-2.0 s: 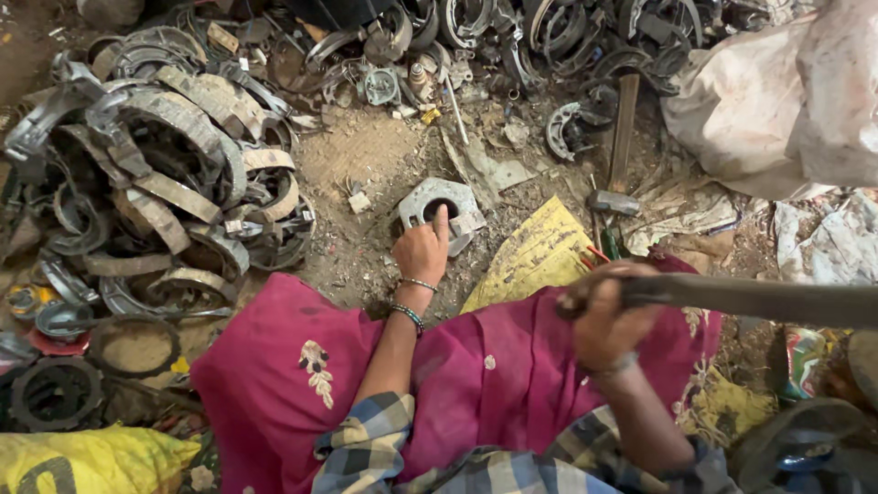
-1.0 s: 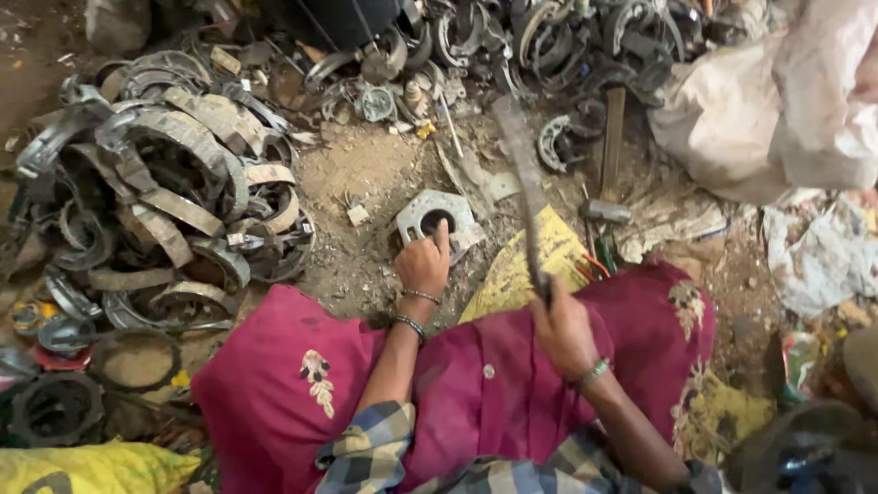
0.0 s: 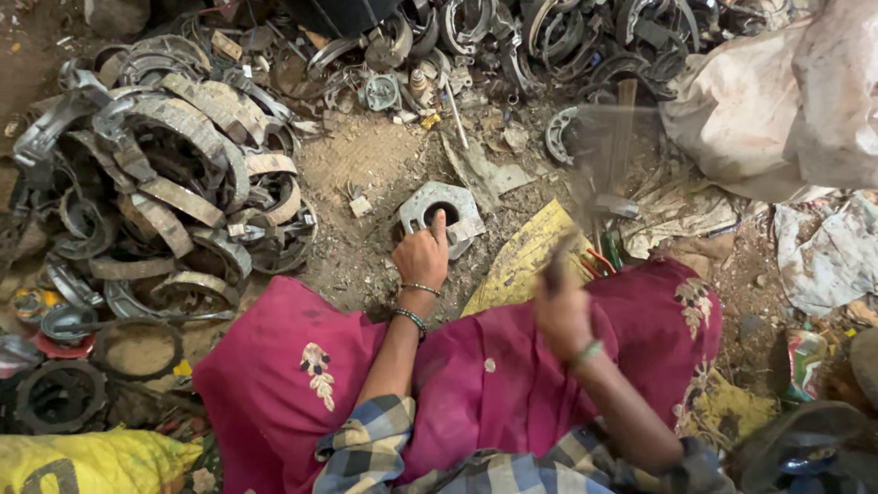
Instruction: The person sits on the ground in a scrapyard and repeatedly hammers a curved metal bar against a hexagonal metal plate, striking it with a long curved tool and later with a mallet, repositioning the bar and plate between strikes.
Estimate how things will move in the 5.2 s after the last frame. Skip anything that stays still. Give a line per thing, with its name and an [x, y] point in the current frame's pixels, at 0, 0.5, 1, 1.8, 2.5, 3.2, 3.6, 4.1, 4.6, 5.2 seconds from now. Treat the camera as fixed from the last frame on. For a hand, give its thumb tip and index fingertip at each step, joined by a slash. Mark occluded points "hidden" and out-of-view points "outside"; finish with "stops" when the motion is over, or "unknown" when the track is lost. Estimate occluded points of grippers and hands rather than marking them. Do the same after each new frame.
long curved machete blade: [583, 206] [507, 230] [517, 249] [514, 250] [512, 248] [510, 252] [509, 246] [645, 227] [623, 177] [590, 174]
curved metal brake shoe: [457, 233] [444, 234] [434, 257] [436, 238] [440, 220] [446, 228] [446, 225] [456, 226] [461, 226] [463, 226]
left hand: [440, 213]/[433, 244] [418, 214]/[427, 227] [397, 217]/[417, 236] [399, 229]/[410, 239] [426, 229]/[417, 218] [430, 244]/[421, 221] [432, 246]/[424, 215] [441, 246]/[435, 218] [449, 243]/[444, 218] [446, 242]/[444, 216]
right hand: [537, 275]/[546, 271] [508, 285]/[513, 289] [506, 287]/[510, 291] [503, 291]/[511, 292] [500, 290]/[508, 290] [495, 291]/[504, 290] [499, 280]/[503, 284] [532, 277]/[543, 265] [573, 253]/[577, 242] [555, 254]/[556, 254]

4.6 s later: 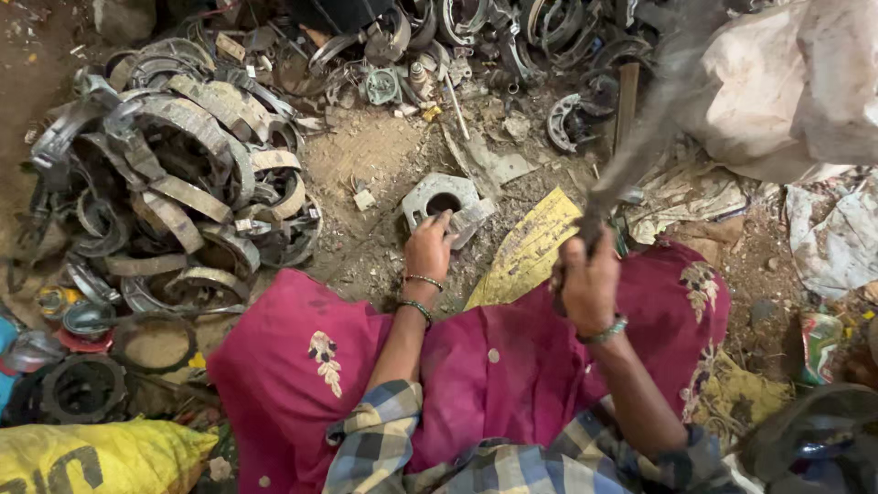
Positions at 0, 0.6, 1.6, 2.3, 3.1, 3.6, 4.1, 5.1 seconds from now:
long curved machete blade: [627, 162] [594, 161] [598, 183] [518, 204] [513, 215] [504, 196] [738, 198] [531, 189]
curved metal brake shoe: [466, 218] [469, 218] [457, 217] [460, 218] [449, 207] [458, 215] stops
left hand: [455, 236]/[450, 211] [452, 235]/[449, 209] [442, 237]/[436, 216] stops
right hand: [578, 240]/[582, 230] [561, 243]/[562, 243] [540, 249]/[543, 247] [520, 258]/[526, 251] [510, 261]/[522, 257] [514, 259]/[525, 251] [599, 235]/[596, 234] [532, 253]/[538, 246]

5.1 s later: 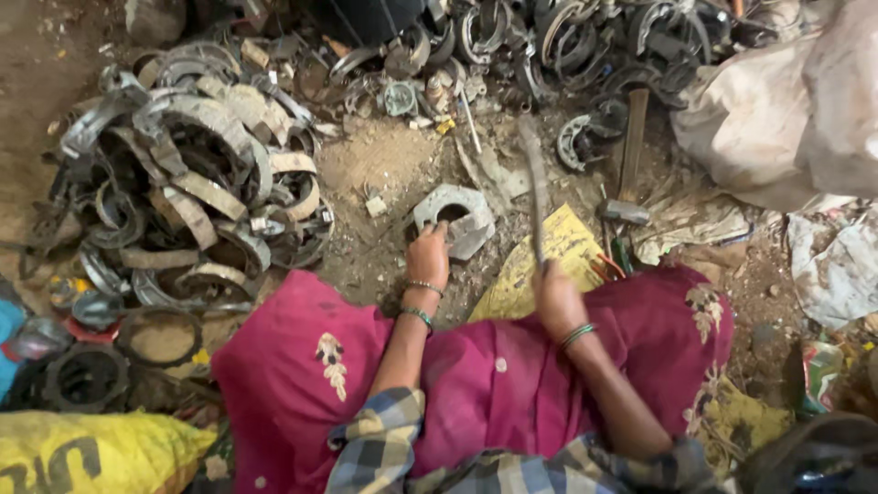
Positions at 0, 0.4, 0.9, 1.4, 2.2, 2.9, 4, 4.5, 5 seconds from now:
long curved machete blade: [538, 206] [722, 228] [707, 177] [578, 179] [535, 237] [529, 247] [527, 246] [526, 239] [522, 234]
curved metal brake shoe: [464, 229] [463, 227] [463, 225] [463, 224] [468, 223] [449, 218] [448, 230] [444, 230] [459, 225]
left hand: [446, 246]/[443, 225] [450, 244]/[444, 223] [449, 244]/[444, 225] [446, 240]/[444, 224] [465, 256]/[454, 211] [453, 223]/[445, 216] [454, 230]/[439, 223] [453, 229]/[439, 219] [439, 221]/[448, 221]
right hand: [535, 269]/[542, 262] [564, 252]/[565, 253] [583, 250]/[586, 243] [556, 258]/[563, 261] [522, 269]/[528, 277] [516, 278]/[523, 287] [511, 279]/[523, 281] [504, 274]/[516, 272] [507, 273]/[519, 270]

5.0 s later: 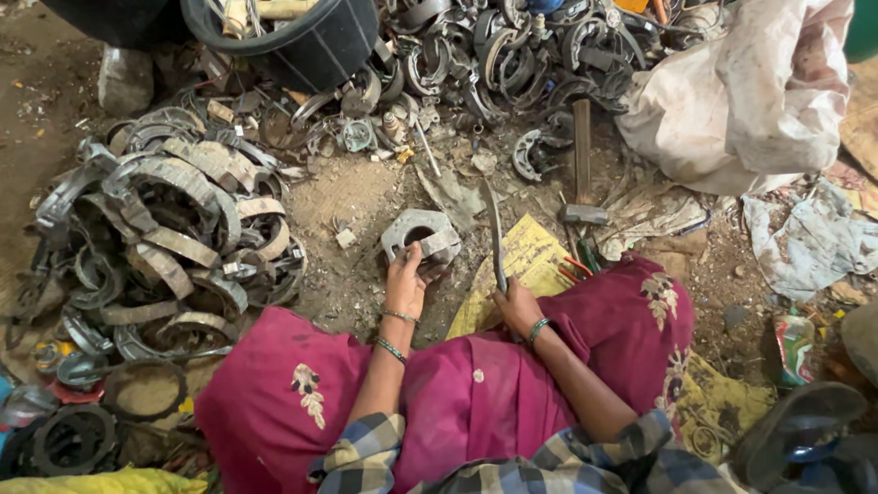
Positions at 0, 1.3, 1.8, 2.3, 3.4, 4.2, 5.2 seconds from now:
long curved machete blade: [497, 247] [458, 255] [539, 209] [662, 168] [503, 211] [577, 212] [460, 245]
left hand: [414, 245]/[424, 243] [422, 245]/[427, 249] [435, 246]/[438, 249] [424, 246]/[429, 251] [415, 251]/[418, 254] [416, 250]/[416, 252] [423, 248]/[422, 250]
right hand: [487, 286]/[499, 282] [487, 314]/[496, 299] [517, 293]/[527, 278] [560, 265]/[563, 255] [505, 293]/[512, 283] [527, 302]/[536, 289] [483, 314]/[495, 293]

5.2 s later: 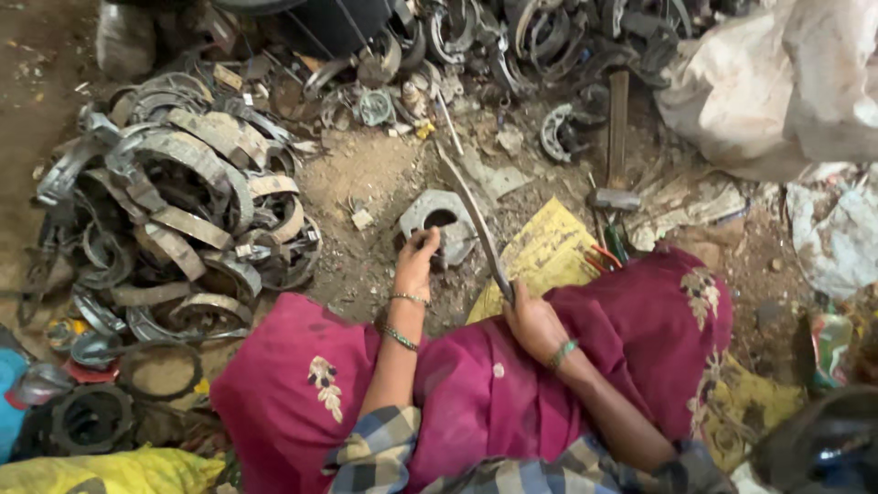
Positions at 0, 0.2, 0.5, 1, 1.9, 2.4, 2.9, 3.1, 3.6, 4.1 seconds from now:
long curved machete blade: [477, 226] [551, 188] [491, 217] [719, 204] [479, 223] [549, 208] [647, 208] [475, 228] [553, 216] [568, 181]
curved metal brake shoe: [447, 237] [458, 235] [459, 236] [452, 234] [434, 225] [446, 234] [450, 233] [449, 235] [455, 239] [446, 236]
left hand: [439, 228]/[438, 230] [440, 232]/[441, 235] [443, 231]/[445, 237] [433, 231]/[435, 238] [412, 227]/[418, 233] [427, 229]/[431, 236] [429, 228]/[432, 236] [428, 228]/[431, 236] [439, 232]/[442, 238] [429, 231]/[433, 238]
right hand: [499, 299]/[512, 277] [535, 282]/[547, 263] [514, 287]/[520, 272] [561, 272]/[569, 259] [502, 291]/[511, 281] [517, 286]/[526, 271] [543, 279]/[551, 265] [501, 294]/[511, 283] [519, 284]/[532, 277] [536, 279]/[546, 264]

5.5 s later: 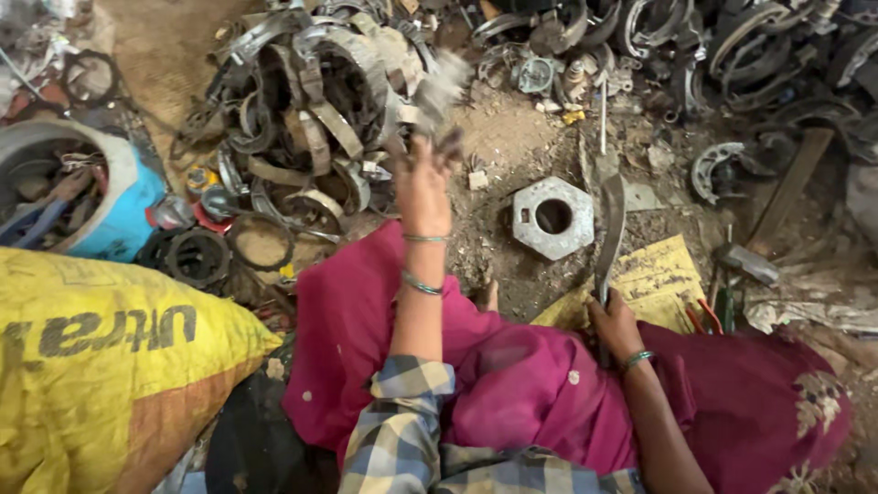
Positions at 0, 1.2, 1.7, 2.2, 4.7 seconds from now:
long curved machete blade: [610, 254] [616, 221] [563, 262] [533, 222] [493, 206]
left hand: [418, 142]/[417, 135] [497, 150]/[490, 145] [470, 195]/[464, 181] [429, 191]/[408, 181] unknown
right hand: [586, 292]/[597, 286] [595, 273]/[599, 262] [548, 289]/[558, 281] [492, 274]/[495, 268] [448, 290]/[449, 285]

